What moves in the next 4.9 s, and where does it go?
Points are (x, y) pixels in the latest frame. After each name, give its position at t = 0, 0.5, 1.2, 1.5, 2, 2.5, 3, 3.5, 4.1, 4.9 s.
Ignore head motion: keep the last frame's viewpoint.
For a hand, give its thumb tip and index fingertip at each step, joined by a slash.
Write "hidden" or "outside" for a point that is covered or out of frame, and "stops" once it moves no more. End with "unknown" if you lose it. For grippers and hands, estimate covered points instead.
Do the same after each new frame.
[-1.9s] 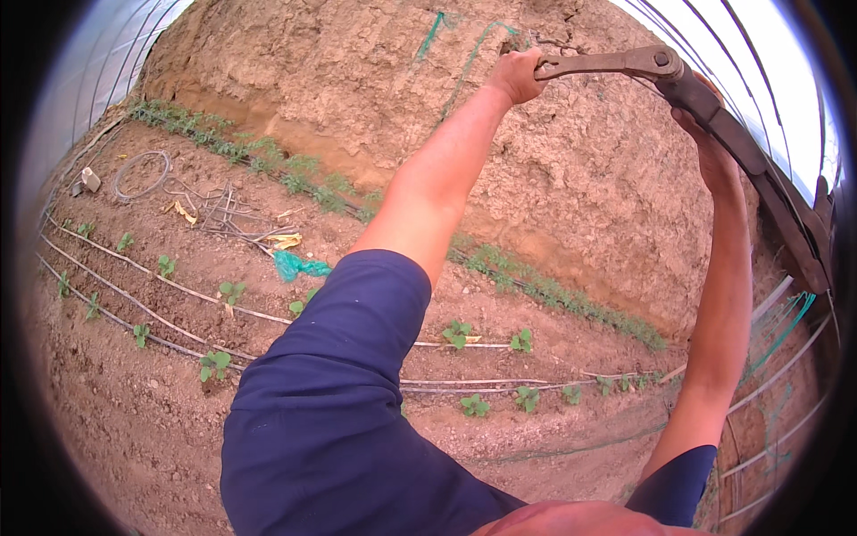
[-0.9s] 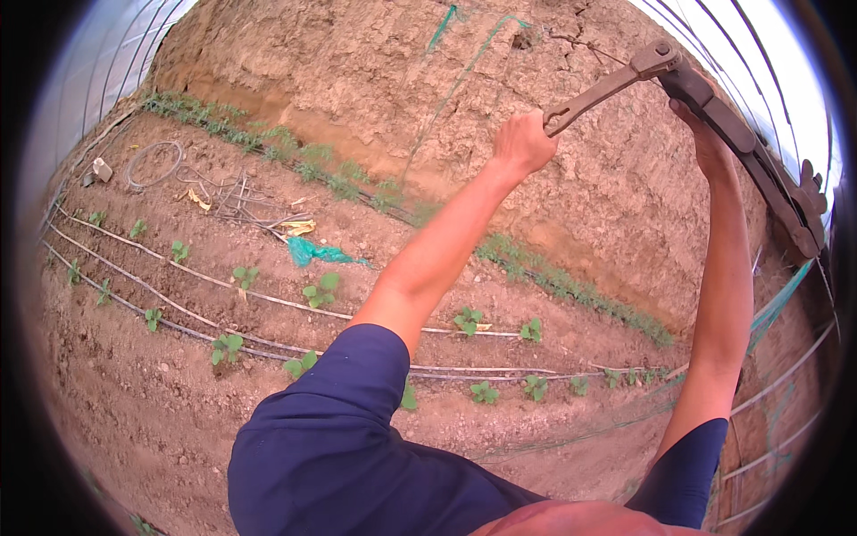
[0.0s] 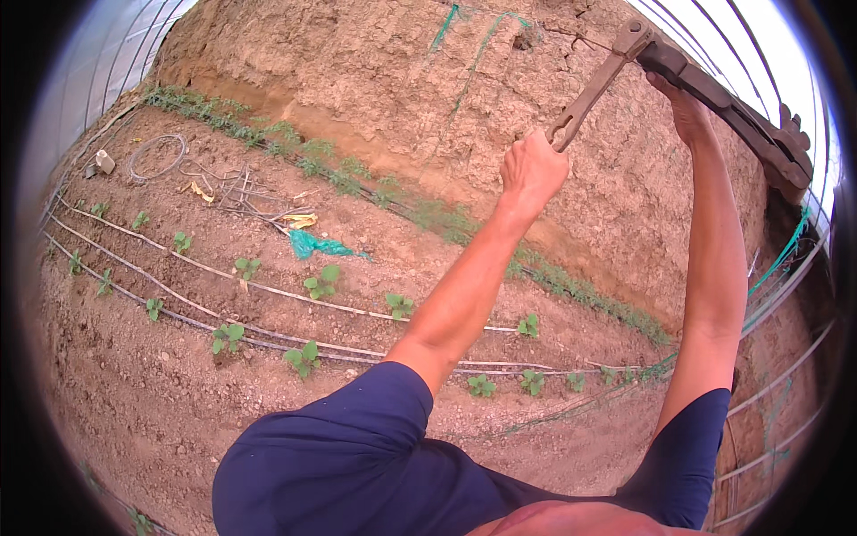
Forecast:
rusty ratchet wrench: (596, 86) (606, 58) (597, 76) (609, 77) (613, 48) (596, 77) (604, 73) (605, 67) (594, 83) (594, 78)
metal wire tensioner with wing-nut clamp: (739, 117) (744, 138) (739, 114) (748, 132) (748, 130) (745, 114) (746, 135) (747, 138) (733, 136) (743, 137)
left hand: (551, 145)/(539, 144) (554, 80)/(547, 72) (551, 140)/(537, 137) (557, 120)/(548, 116) (561, 69)/(555, 62) (553, 141)/(543, 144) (555, 115)/(544, 107) (555, 92)/(549, 91) (546, 136)/(538, 136) (547, 115)/(538, 111)
right hand: (646, 76)/(658, 52) (664, 90)/(673, 72) (649, 73)/(655, 56) (665, 79)/(675, 63) (669, 83)/(679, 68) (651, 73)/(660, 52) (664, 83)/(674, 68) (665, 87)/(674, 73) (653, 82)/(664, 61) (657, 89)/(665, 70)

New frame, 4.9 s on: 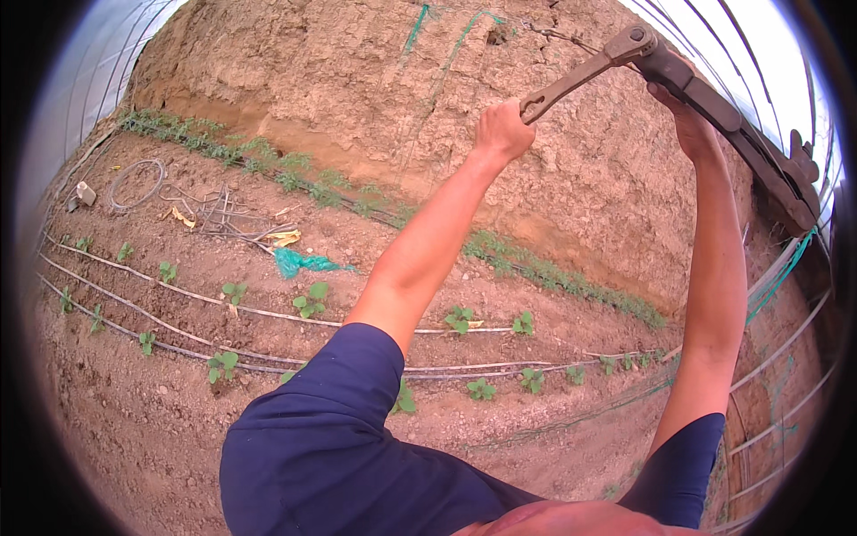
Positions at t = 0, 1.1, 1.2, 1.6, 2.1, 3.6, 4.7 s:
rusty ratchet wrench: (580, 75) (591, 43) (593, 65) (579, 71) (588, 48) (591, 33) (575, 71)
metal wire tensioner with wing-nut clamp: (743, 134) (750, 127) (749, 130) (739, 101) (750, 118) (754, 114) (735, 140)
left hand: (530, 120)/(520, 116) (535, 68)/(525, 62) (538, 103)/(527, 99) (533, 139)/(520, 139) (538, 87)/(524, 80) (539, 61)/(528, 52) (526, 110)/(512, 108)
right hand: (650, 86)/(656, 63) (663, 78)/(672, 61) (659, 80)/(666, 61) (644, 61)/(646, 43) (660, 70)/(666, 53) (665, 65)/(672, 52) (650, 87)/(658, 61)

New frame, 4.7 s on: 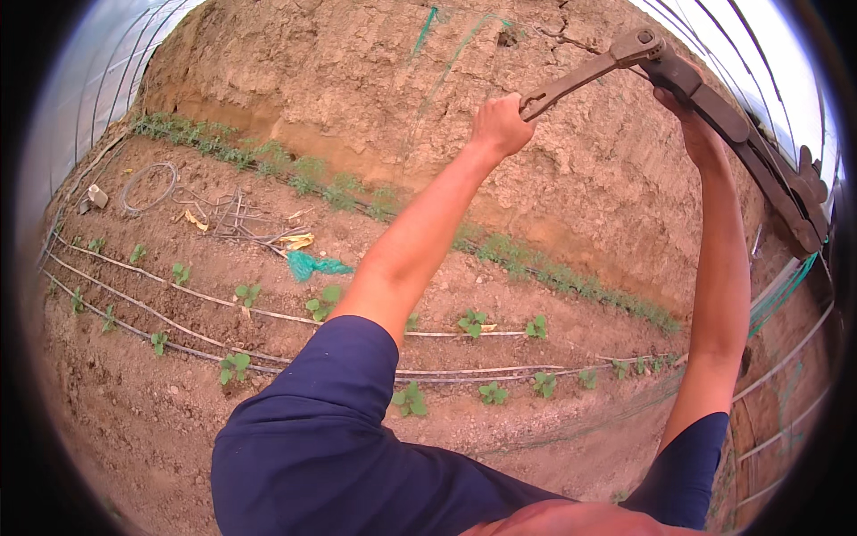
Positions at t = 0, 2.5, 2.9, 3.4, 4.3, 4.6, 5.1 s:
rusty ratchet wrench: (584, 74) (509, 95) (576, 90) (577, 85) (583, 73) (573, 87) (594, 75)
metal wire tensioner with wing-nut clamp: (747, 143) (722, 112) (738, 136) (743, 144) (756, 144) (749, 132) (760, 117)
left hand: (536, 114)/(521, 112) (519, 120)/(506, 115) (544, 141)/(532, 141) (543, 137)/(533, 138) (535, 120)/(520, 120) (541, 144)/(527, 144) (557, 132)/(544, 131)
right hand: (660, 89)/(668, 61) (629, 142)/(637, 117) (642, 90)/(655, 56) (648, 96)/(656, 57) (693, 89)/(691, 71) (670, 65)/(663, 53) (690, 54)/(690, 46)

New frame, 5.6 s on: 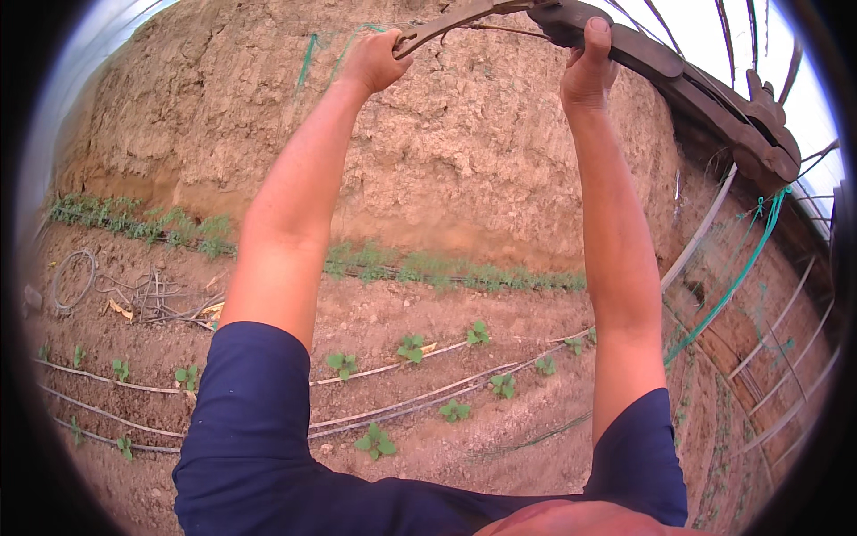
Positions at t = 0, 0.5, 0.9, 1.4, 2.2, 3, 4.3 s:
rusty ratchet wrench: (455, 17) (465, 57) (454, 62) (465, 44) (444, 57) (456, 34) (448, 85)
metal wire tensioner with wing-nut clamp: (687, 83) (671, 78) (656, 58) (671, 75) (653, 55) (669, 84) (647, 111)
left hand: (414, 61)/(401, 55) (422, 126)/(408, 125) (417, 161)/(404, 165) (416, 108)/(403, 105) (409, 143)/(400, 144) (413, 78)/(399, 74) (421, 145)/(412, 148)
right hand: (594, 21)/(588, 11) (582, 27)/(574, 20) (562, 14)/outside (590, 15)/(587, 14) (560, 9)/outside (579, 29)/(585, 14) (563, 56)/(567, 33)

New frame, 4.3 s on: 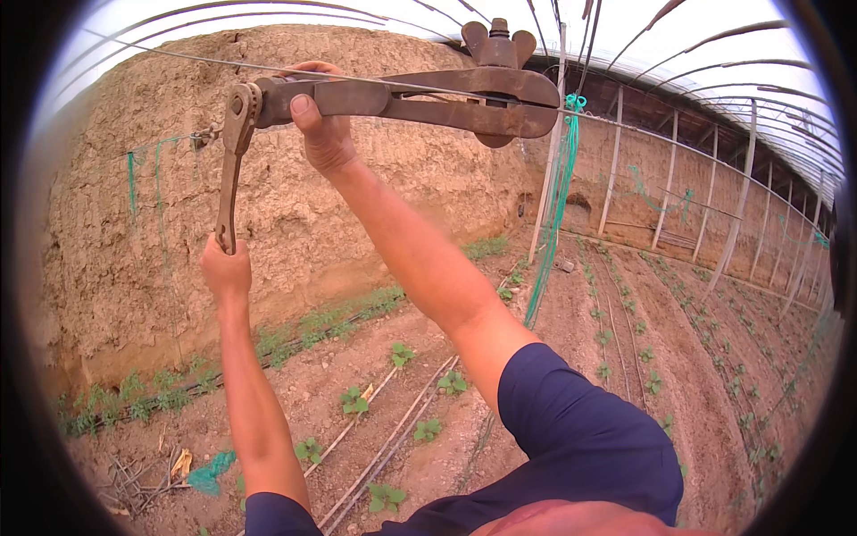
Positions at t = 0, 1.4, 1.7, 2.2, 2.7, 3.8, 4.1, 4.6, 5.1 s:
rusty ratchet wrench: (232, 167) (243, 162) (237, 160) (239, 146) (250, 122) (162, 186) (185, 257) (215, 400) (248, 460)
metal wire tensioner with wing-nut clamp: (402, 98) (401, 77) (400, 86) (416, 72) (420, 62) (415, 59) (409, 56) (361, 59) (349, 58)
left hand: (233, 236)/(227, 242) (263, 213)/(256, 220) (244, 225)/(235, 227) (226, 226)/(217, 227) (231, 194)/(218, 197) (220, 242)/(217, 255) (237, 331)/(232, 342) (277, 471)/(274, 480) (319, 534)/outside
right hand: (292, 99)/(301, 68) (286, 109)/(287, 42) (286, 104)/(297, 53) (298, 83)/(300, 50) (315, 61)/(315, 37) (299, 67)/(315, 43) (307, 49)/(324, 41) (267, 77)/(286, 27) (261, 98)/(267, 63)

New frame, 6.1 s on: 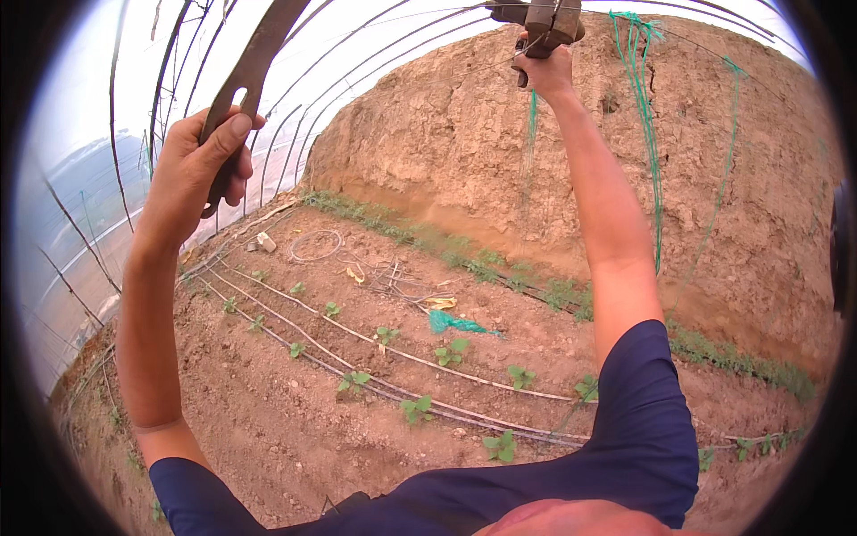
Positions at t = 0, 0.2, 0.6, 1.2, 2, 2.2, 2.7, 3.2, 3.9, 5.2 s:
rusty ratchet wrench: (262, 47) (343, 173) (404, 169) (417, 99) (390, 279) (394, 280) (378, 374) (372, 301) (460, 63) (524, 41)
metal wire tensioner with wing-nut clamp: (542, 27) (547, 37) (575, 42) (584, 57) (589, 56) (589, 55) (588, 54) (588, 53) (585, 62) (588, 71)
left hand: (250, 121)/(258, 135) (311, 258)/(315, 266) (384, 241)/(373, 244) (388, 156)/(392, 147) (401, 279)/(402, 277) (404, 282)/(409, 284) (375, 375)/(386, 382) (368, 342)/(362, 303) (448, 95)/(436, 105) (480, 53)/(472, 53)
right hand: (517, 53)/(523, 51) (523, 67)/(521, 51) (537, 74)/(532, 53) (542, 83)/(533, 60) (543, 79)/(540, 56) (542, 80)/(538, 56) (545, 75)/(541, 57) (545, 79)/(538, 56) (535, 82)/(532, 61) (537, 87)/(535, 64)

